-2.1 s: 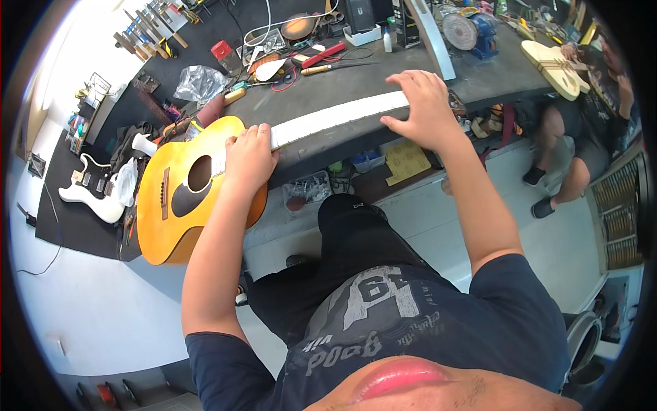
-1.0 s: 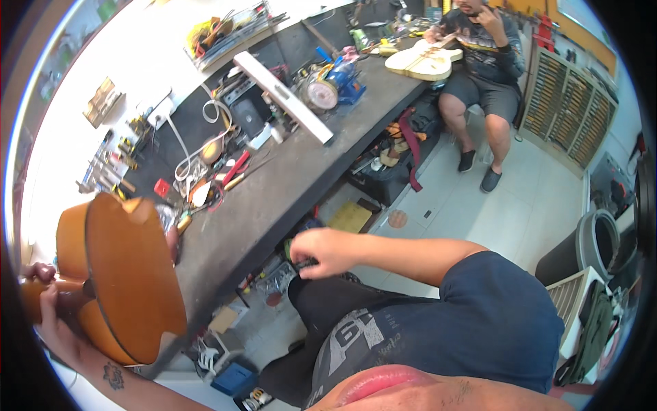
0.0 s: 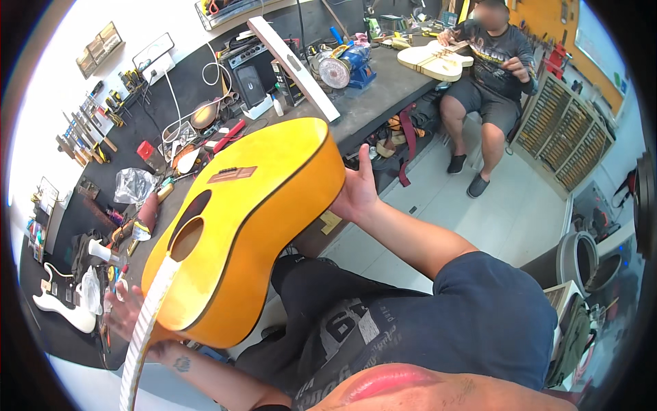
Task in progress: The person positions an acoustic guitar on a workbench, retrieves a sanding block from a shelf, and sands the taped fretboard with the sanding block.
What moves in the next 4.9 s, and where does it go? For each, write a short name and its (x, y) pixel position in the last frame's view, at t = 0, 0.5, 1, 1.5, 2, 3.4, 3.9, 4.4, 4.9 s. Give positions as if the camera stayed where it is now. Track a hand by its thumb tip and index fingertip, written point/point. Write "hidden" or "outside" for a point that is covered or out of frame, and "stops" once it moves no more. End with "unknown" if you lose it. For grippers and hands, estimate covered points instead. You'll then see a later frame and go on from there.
yellow acoustic guitar: (210, 236) (228, 207) (237, 189) (227, 176) (225, 195) stops
left hand: (157, 355)/(110, 316) (170, 282)/(158, 262) (179, 253)/(176, 240) (202, 253)/(203, 249) (174, 257)/(173, 248) outside outside outside (244, 298)/(246, 306)
right hand: (368, 140)/(310, 147) (356, 155)/(329, 162) (328, 318)/(268, 272) (217, 347)/(201, 347) (271, 291)/(248, 296) (311, 292)/(314, 287) (311, 293)/(313, 288) (311, 291)/(314, 287) (317, 284)/(322, 280)

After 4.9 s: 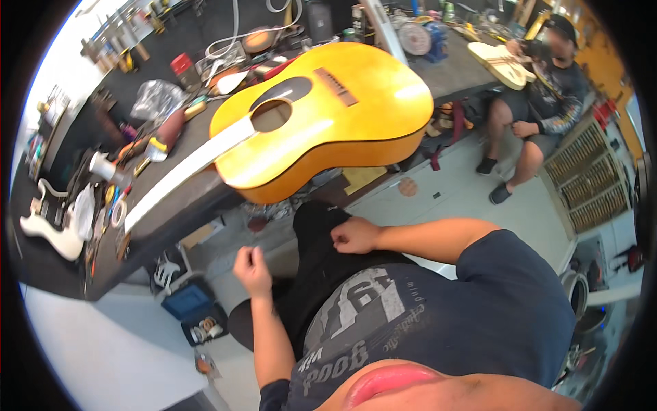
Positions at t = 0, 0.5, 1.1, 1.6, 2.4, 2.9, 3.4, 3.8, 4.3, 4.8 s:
yellow acoustic guitar: (281, 123) (281, 123) (281, 123) (281, 123) (281, 123) (281, 123) (272, 136) (262, 130) (290, 126) (291, 125)
white masking tape roll: (118, 214) (118, 214) (118, 214) (118, 214) (118, 214) (118, 214) (118, 214) (118, 214) (96, 228) (119, 212)
left hand: (254, 250)/(254, 258) (290, 279)/(289, 277) (317, 276)/(315, 273) (320, 268)/(320, 266) (254, 254)/(260, 235) (163, 203)/(168, 198) (166, 195)/(171, 190) (157, 199)/(165, 192) (118, 221)/(114, 217) (129, 224)/(131, 218)
right hand: (336, 246)/(341, 243) (327, 254)/(330, 247) (352, 246)/(357, 241) (332, 237)/(322, 227) (316, 230)/(320, 224) (259, 237)/(253, 217) (299, 196)/(274, 145) (300, 185)/(279, 141) (304, 186)/(280, 142) (299, 185)/(277, 141)

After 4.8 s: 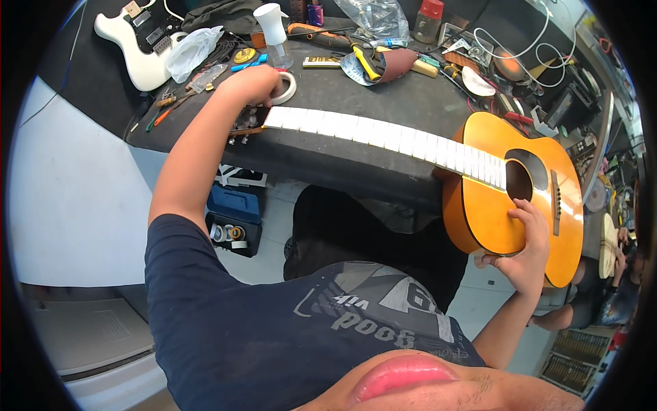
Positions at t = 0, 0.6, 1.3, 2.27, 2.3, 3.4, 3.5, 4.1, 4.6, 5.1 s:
yellow acoustic guitar: (505, 185) (504, 188) (503, 180) (466, 165) stops
white masking tape roll: (280, 87) (312, 65) stops
red-capped marker: (271, 76) (271, 76) (258, 104) (245, 59) stops
left hand: (266, 100)/(272, 96) (289, 72)/(294, 54) (240, 110)/(248, 99) (276, 130)/(261, 101) (275, 128)/(260, 100) unknown
right hand: (492, 255)/(515, 215) (488, 256)/(512, 215) (487, 254)/(511, 201) (441, 244)/(467, 182) (439, 240)/(465, 178) (430, 174)/(440, 170) (427, 189)/(436, 186) (433, 270)/(436, 276) (434, 269)/(435, 277) (425, 277)/(425, 286)

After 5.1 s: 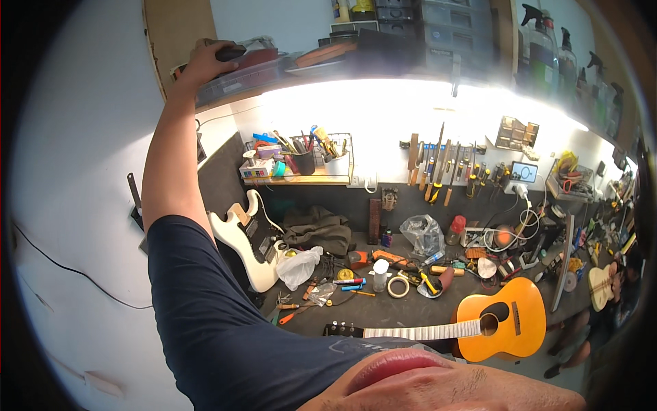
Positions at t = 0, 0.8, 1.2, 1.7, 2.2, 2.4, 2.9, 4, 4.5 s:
dark gray sanding block: (230, 52) (197, 174) (416, 300) (402, 280) (416, 288) (420, 303) (420, 333) (420, 300) (379, 299)
left hand: (231, 60)/(230, 43) (248, 209)/(235, 191) (412, 314)/(417, 298) (398, 296)/(400, 281) (415, 292)/(406, 277) (416, 309)/(403, 296) (419, 334)/(409, 331) (353, 324)/(352, 313) (368, 326)/(366, 315)
right hand: (470, 378)/(470, 383) (467, 405)/(469, 409) (464, 391)/(468, 389) (416, 388)/(420, 382) (484, 337)/(486, 322) (467, 344)/(471, 327) (445, 388)/(438, 374) (418, 312)/(422, 279) (375, 313)/(377, 285)

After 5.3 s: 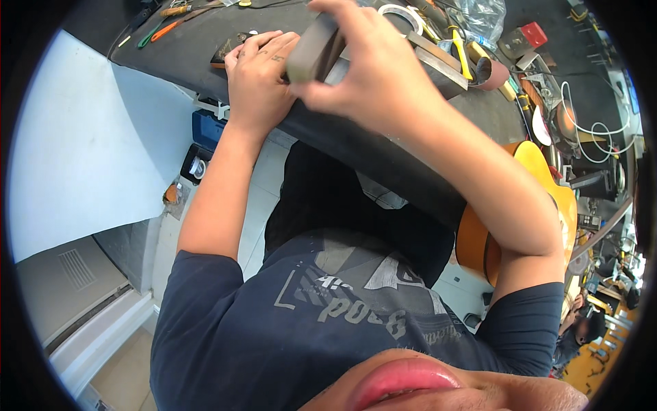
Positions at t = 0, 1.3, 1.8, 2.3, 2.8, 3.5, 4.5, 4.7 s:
dark gray sanding block: (314, 49) (316, 47) (345, 20) outside (338, 69) (328, 80) (369, 35) (373, 29)
left hand: (305, 66)/(305, 38) (304, 66)/(304, 35) (302, 69)/(307, 38) (311, 75)/(309, 35) (313, 78)/(309, 40) (316, 75)/(309, 37) stops
right hand: (312, 68)/outside (321, 59)/outside (322, 62)/outside (377, 5)/outside (336, 93)/(341, 21) (333, 90)/(369, 8) (339, 77)/outside (343, 70)/outside

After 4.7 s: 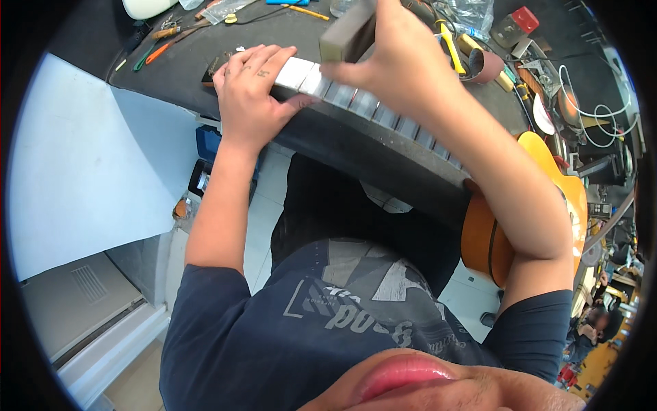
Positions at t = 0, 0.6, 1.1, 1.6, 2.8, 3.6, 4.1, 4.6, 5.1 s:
dark gray sanding block: (348, 33) (303, 49) (319, 29) (365, 9) (387, 29) (371, 47) (363, 62) (348, 80) (342, 91)
left hand: (304, 84)/(293, 48) (301, 83)/(288, 50) (297, 82)/(286, 51) (307, 94)/(290, 47) (323, 91)/(294, 43) (321, 94)/(292, 46) stops
right hand: (324, 78)/outside (302, 86)/(313, 6) (306, 78)/(316, 8) (356, 32)/outside (366, 62)/outside (354, 87)/(361, 17) (348, 99)/(362, 15) (341, 111)/(352, 25) (347, 99)/(365, 21)

